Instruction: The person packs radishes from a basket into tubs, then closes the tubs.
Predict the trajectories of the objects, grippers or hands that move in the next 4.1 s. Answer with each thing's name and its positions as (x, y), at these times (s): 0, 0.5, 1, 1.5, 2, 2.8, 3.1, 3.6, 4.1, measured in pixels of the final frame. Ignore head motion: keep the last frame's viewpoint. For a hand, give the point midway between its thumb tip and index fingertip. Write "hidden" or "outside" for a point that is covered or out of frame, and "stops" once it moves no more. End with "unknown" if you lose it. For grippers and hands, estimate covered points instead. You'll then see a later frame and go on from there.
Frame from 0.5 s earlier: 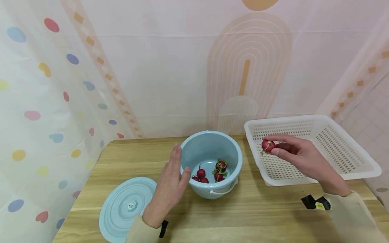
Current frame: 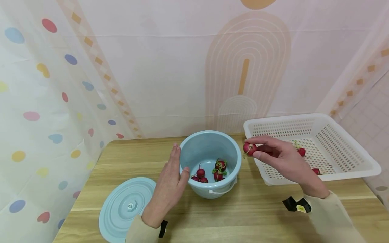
red radish: (250, 148) (232, 154) (220, 159) (213, 163) (214, 181) stops
right hand: (242, 149) (223, 154) (210, 160) (205, 163) (221, 160) (272, 156) (287, 152) (301, 151) (303, 155)

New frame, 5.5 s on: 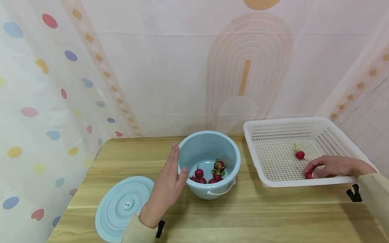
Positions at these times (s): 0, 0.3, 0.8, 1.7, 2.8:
red radish: (309, 175) (309, 170) (309, 163) (302, 154) (283, 154)
right hand: (299, 174) (298, 168) (299, 160) (294, 153) (274, 153)

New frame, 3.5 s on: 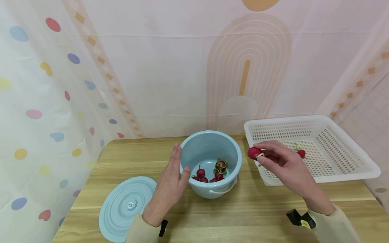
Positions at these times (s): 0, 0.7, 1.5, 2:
red radish: (254, 153) (226, 155) (214, 160) (212, 161)
right hand: (246, 154) (217, 156) (204, 160) (222, 155)

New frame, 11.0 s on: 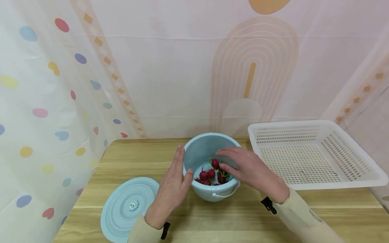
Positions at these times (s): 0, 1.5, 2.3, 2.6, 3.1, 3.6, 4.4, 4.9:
left hand: (179, 158) (136, 176) (96, 196) (95, 203) (102, 209) (104, 211) (91, 204) (87, 205)
right hand: (209, 161) (196, 179) (156, 210) (147, 210) (147, 203) (146, 205) (153, 188) (151, 186)

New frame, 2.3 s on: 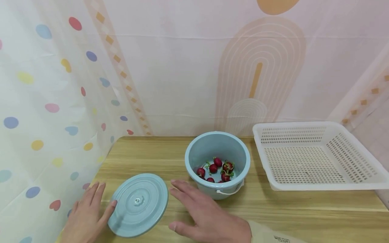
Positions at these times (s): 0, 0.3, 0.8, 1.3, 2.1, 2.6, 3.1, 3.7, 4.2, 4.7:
round light blue lid: (139, 203) (139, 203) (139, 203) (138, 203) (137, 196) (134, 196) (134, 195) (133, 193) (139, 188) (154, 180)
left hand: (103, 190) (102, 197) (108, 203) (110, 205) (98, 198) (95, 199) (94, 197) (91, 195) (95, 189) (109, 181)
right hand: (162, 205) (153, 204) (152, 199) (151, 200) (158, 184) (157, 182) (158, 181) (159, 180) (166, 175) (181, 167)

